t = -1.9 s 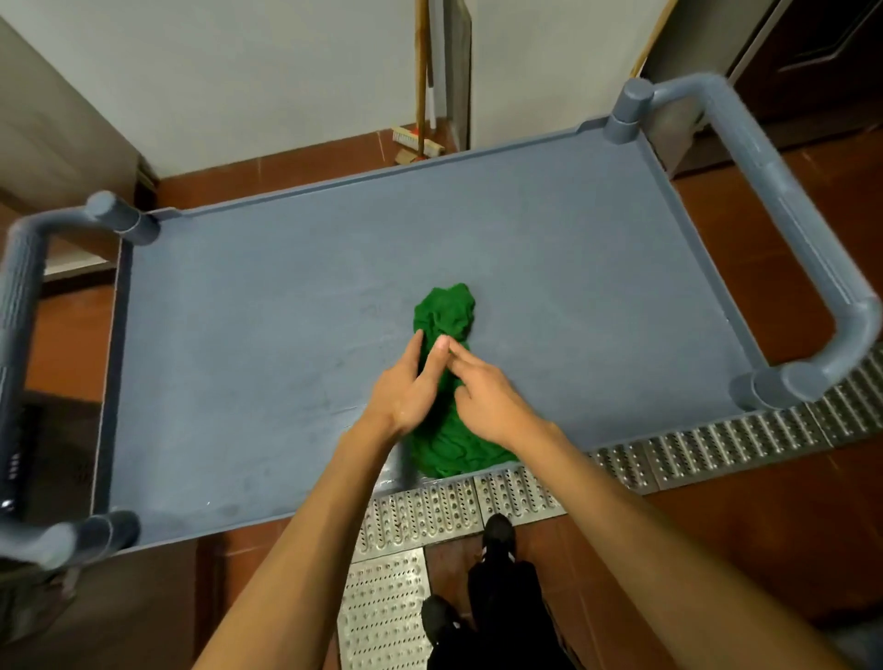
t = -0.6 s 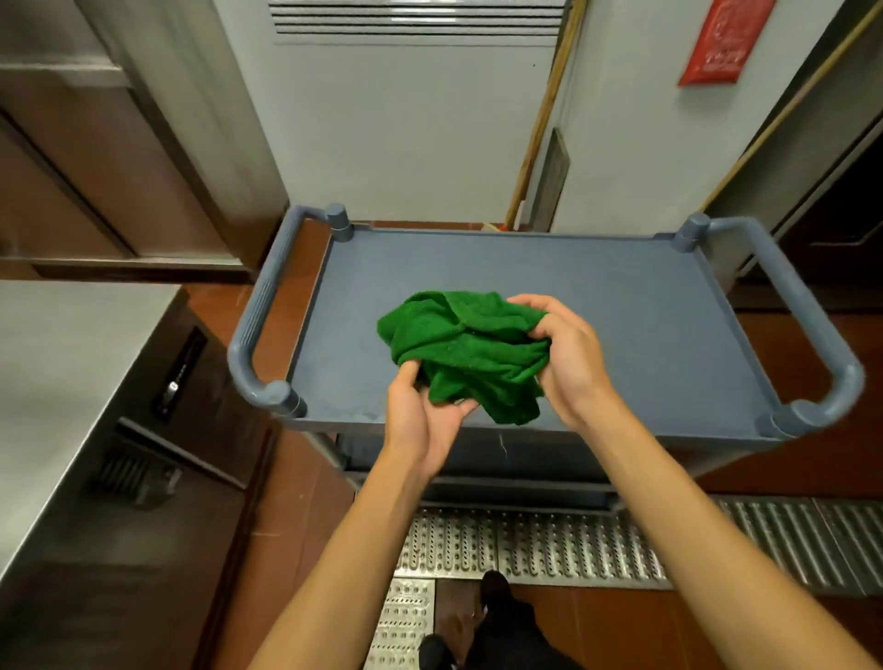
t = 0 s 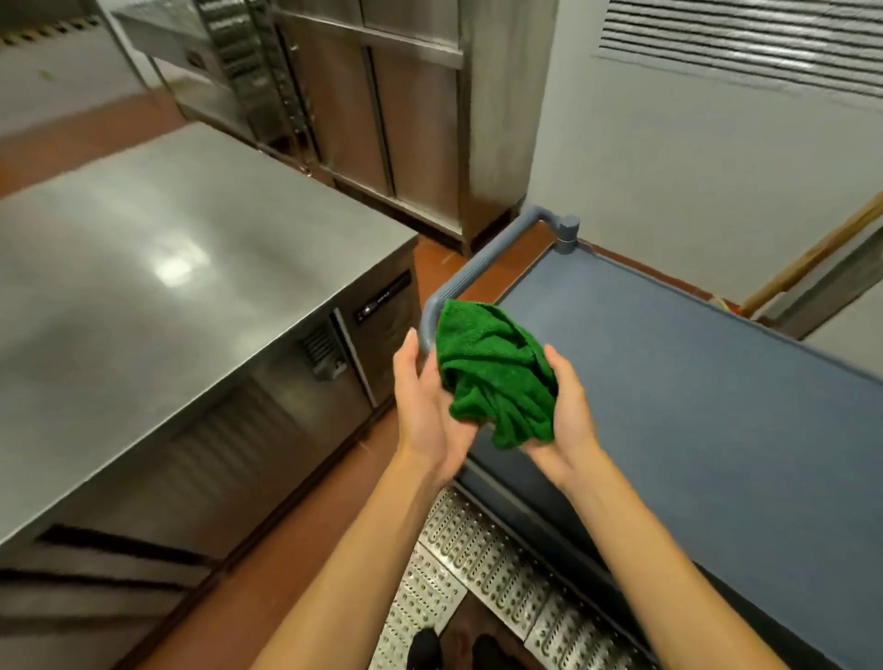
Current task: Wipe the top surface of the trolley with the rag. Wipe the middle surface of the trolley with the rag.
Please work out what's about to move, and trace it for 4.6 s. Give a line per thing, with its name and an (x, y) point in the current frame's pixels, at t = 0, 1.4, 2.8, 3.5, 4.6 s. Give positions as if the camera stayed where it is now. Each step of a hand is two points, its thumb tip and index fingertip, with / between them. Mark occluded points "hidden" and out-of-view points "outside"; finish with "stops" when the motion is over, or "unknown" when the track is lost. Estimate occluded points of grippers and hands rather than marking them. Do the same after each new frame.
green rag: (497, 373) outside (415, 533) (495, 475) (537, 463)
left hand: (421, 335)/(477, 331) outside (393, 517)/(392, 507) (468, 454)/(470, 457) (505, 431)/(502, 440)
right hand: (544, 347)/(501, 354) outside (425, 512)/(432, 513) (521, 467)/(512, 464) (546, 484)/(568, 450)

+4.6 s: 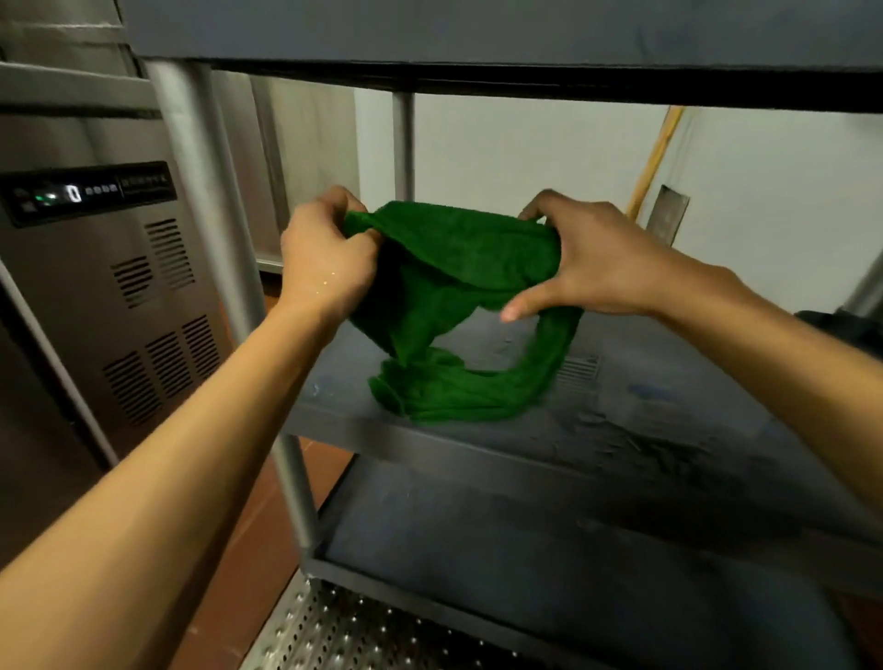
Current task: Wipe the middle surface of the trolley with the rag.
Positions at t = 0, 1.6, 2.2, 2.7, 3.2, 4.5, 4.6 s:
green rag: (462, 283) (549, 291) (530, 264) (576, 412) (561, 415) (547, 374) (545, 372)
right hand: (495, 316)/(514, 234) (775, 270)/(768, 251) (806, 231)/(797, 225) (694, 381)/(704, 387) (580, 404)/(585, 398) (534, 363)/(562, 335) (533, 373)/(553, 340)

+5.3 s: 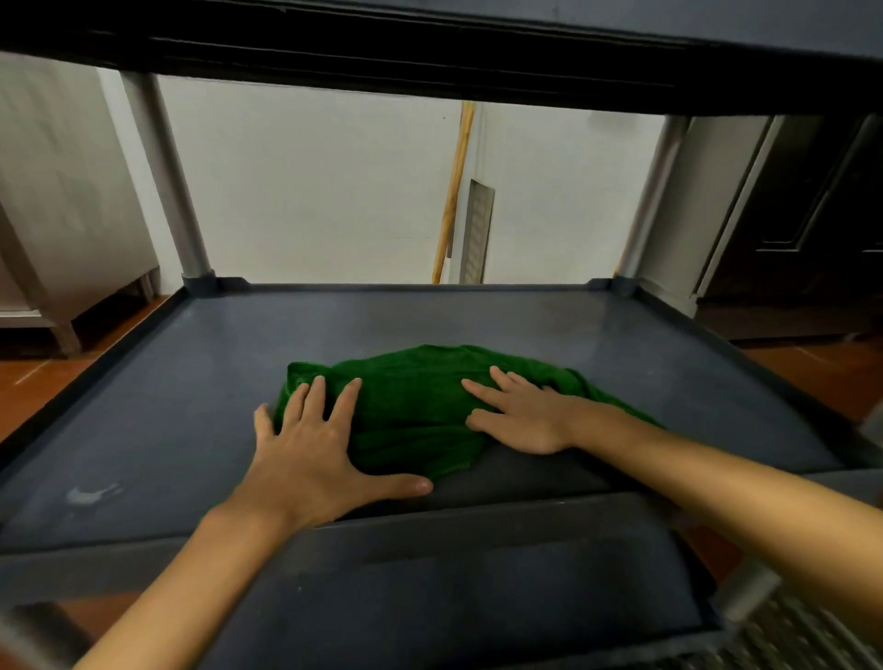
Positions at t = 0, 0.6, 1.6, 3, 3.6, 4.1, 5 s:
green rag: (430, 403) (538, 396) (592, 384) (441, 349) (356, 321) (303, 330) (206, 409)
left hand: (422, 481)/(357, 371) (420, 482)/(362, 377) (425, 485)/(362, 399) (321, 467)/(309, 383) (324, 469)/(312, 382) (192, 455)/(188, 420) (89, 440)/(107, 399)
right hand: (466, 417)/(461, 381) (589, 385)/(586, 363) (568, 347)/(600, 339) (365, 316)/(388, 299) (218, 326)/(243, 304) (148, 366)/(171, 337) (134, 501)/(114, 502)

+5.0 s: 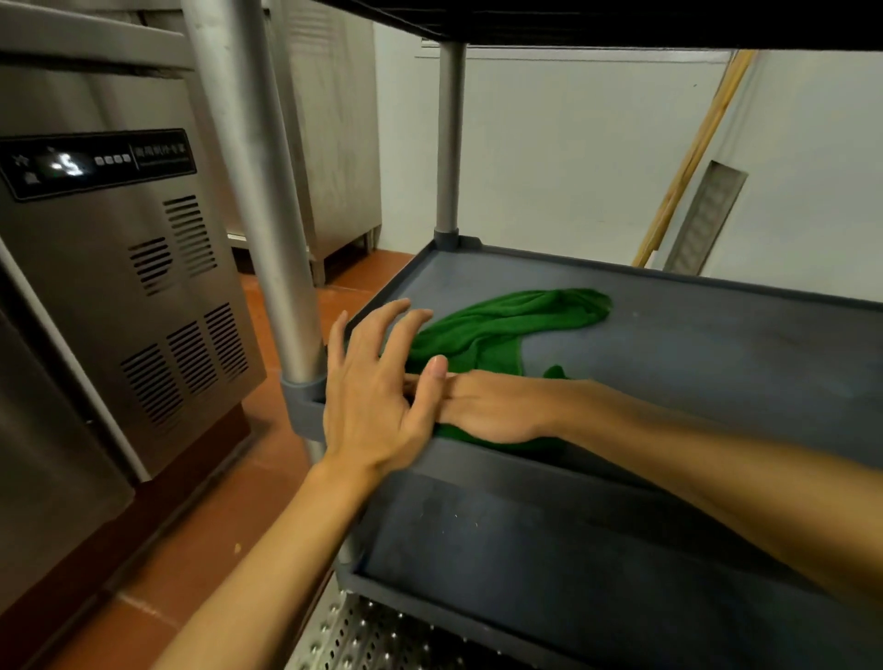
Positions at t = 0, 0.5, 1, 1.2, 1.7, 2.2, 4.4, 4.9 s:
green rag: (483, 345) (596, 391) (745, 431) (756, 433) (770, 430) outside (852, 354) (844, 352)
left hand: (436, 345)/(428, 317) (445, 340)/(432, 323) (458, 352)/(434, 333) (532, 373)/(499, 341) (800, 481)/(720, 365) (807, 490)/(727, 373) unknown
right hand: (427, 405)/(405, 401) (635, 446)/(580, 422) outside/(824, 480) outside/(825, 480) (817, 493)/(783, 412) outside outside outside

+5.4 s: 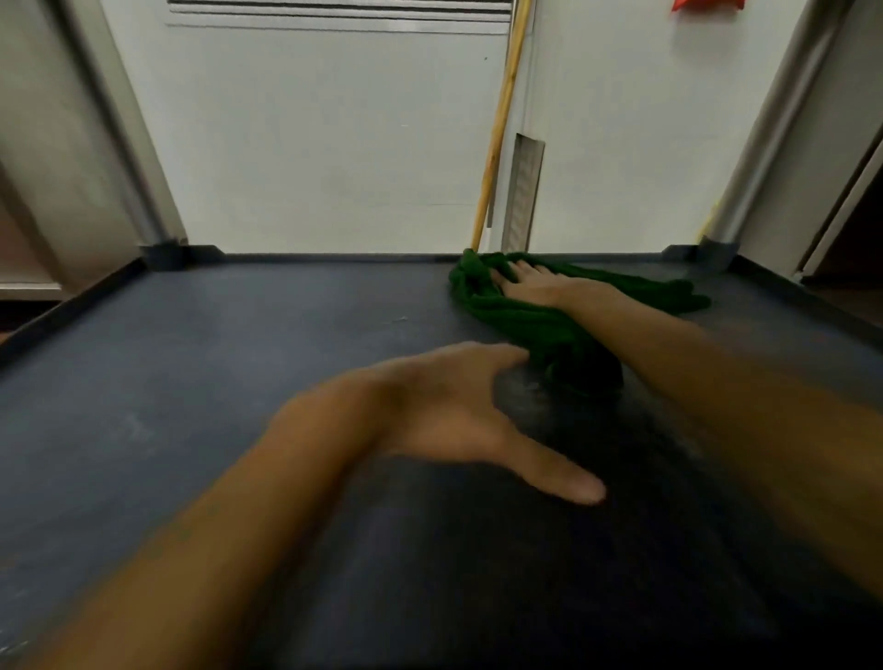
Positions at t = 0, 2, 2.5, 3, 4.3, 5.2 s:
green rag: (552, 315) (681, 398) (862, 402) (803, 363) (510, 302) (274, 287)
left hand: (607, 527)/(568, 390) (233, 456)/(231, 399) (218, 543)/(198, 457) (202, 557)/(235, 455) (354, 481)/(380, 393) (135, 447)/(146, 370)
right hand: (486, 298)/(491, 265) (682, 433)/(684, 373) (852, 416)/outside (762, 343)/(779, 344) (448, 272)/(463, 283) (158, 288)/(195, 291)

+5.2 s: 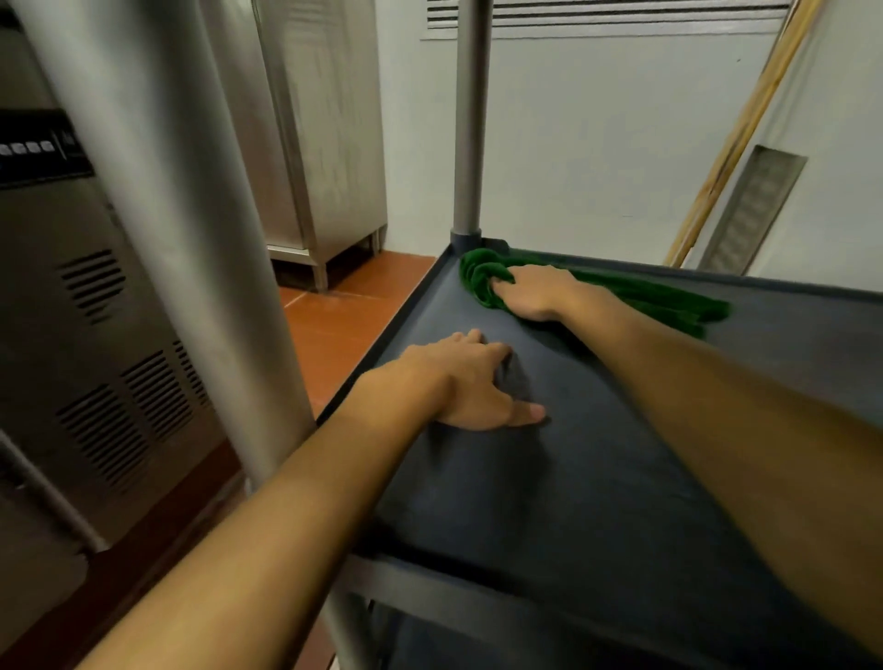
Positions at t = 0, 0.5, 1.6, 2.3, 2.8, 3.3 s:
green rag: (579, 287) (553, 310) (608, 482) outside outside outside
left hand: (545, 414)/(512, 346) (575, 481)/(571, 401) (453, 391)/(473, 381) (862, 418)/(770, 389) outside outside
right hand: (489, 274)/(498, 279) (446, 311)/(455, 309) (562, 543)/(632, 611) outside outside outside

